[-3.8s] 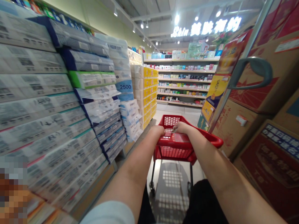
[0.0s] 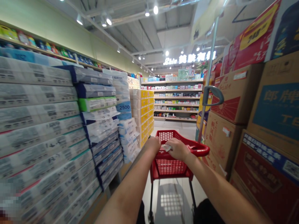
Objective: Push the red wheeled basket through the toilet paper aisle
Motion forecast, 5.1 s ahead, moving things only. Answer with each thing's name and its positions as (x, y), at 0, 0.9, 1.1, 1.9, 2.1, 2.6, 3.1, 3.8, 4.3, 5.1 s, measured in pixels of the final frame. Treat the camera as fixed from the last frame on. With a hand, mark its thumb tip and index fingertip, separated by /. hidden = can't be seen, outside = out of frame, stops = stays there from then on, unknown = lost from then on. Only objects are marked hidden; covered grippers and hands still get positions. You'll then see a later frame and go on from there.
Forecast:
crumpled white wipe: (167, 148) (169, 150) (172, 148) (168, 152) (171, 147) (169, 150) (168, 149) (170, 147) (169, 144) (171, 144)
right hand: (168, 147)/(167, 148) (167, 155)/(169, 155) (170, 149)/(168, 151) (168, 154)/(164, 152) (170, 148)/(167, 148) (170, 153)/(166, 149) (167, 152)/(165, 148) (168, 150)/(167, 147) (168, 146)/(167, 146) (169, 144)/(170, 145)

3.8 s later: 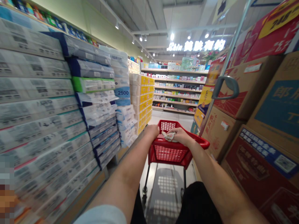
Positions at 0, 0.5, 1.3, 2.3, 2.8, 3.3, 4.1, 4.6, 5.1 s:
crumpled white wipe: (169, 136) (168, 133) (170, 132) (170, 138) (169, 135) (175, 133) (165, 132) (160, 131) (165, 134)
left hand: (159, 127)/(157, 130) (159, 127)/(157, 130) (159, 127)/(157, 130) (158, 127)/(157, 130) (159, 127)/(157, 130) (176, 130)/(176, 126) (160, 129)/(157, 133) (158, 131)/(159, 131) (164, 135)/(164, 131)
right hand: (167, 138)/(166, 136) (167, 135)/(166, 134) (169, 133)/(169, 133) (168, 141)/(166, 139) (167, 136)/(166, 134) (174, 127)/(175, 116) (171, 130)/(170, 131) (171, 131)/(169, 133) (173, 132)/(170, 133)

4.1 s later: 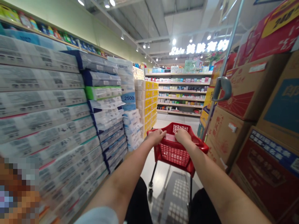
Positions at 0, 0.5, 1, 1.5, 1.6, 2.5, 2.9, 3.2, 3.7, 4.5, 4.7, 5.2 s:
crumpled white wipe: (170, 134) (165, 134) (170, 137) (168, 138) (166, 137) (164, 139) (164, 138) (166, 136) (164, 138) (166, 136) (169, 138) (166, 136)
left hand: (165, 132)/(162, 136) (164, 134)/(164, 134) (169, 138)/(169, 134) (166, 139)/(166, 135) (165, 136)/(164, 136) (163, 139)/(164, 136) (163, 137)/(163, 136) (164, 136)/(163, 136) (164, 138)/(164, 136) (164, 137)/(163, 136) (166, 140)/(167, 137) (165, 139)/(164, 134)
right hand: (176, 133)/(175, 134) (176, 134)/(174, 135) (179, 134)/(176, 135) (177, 135)/(174, 135) (177, 135)/(173, 136) (177, 136)/(173, 136) (176, 136)/(172, 136) (177, 136)/(173, 136) (177, 136)/(173, 136) (173, 140)/(172, 139) (175, 141)/(174, 138) (178, 142)/(176, 138)

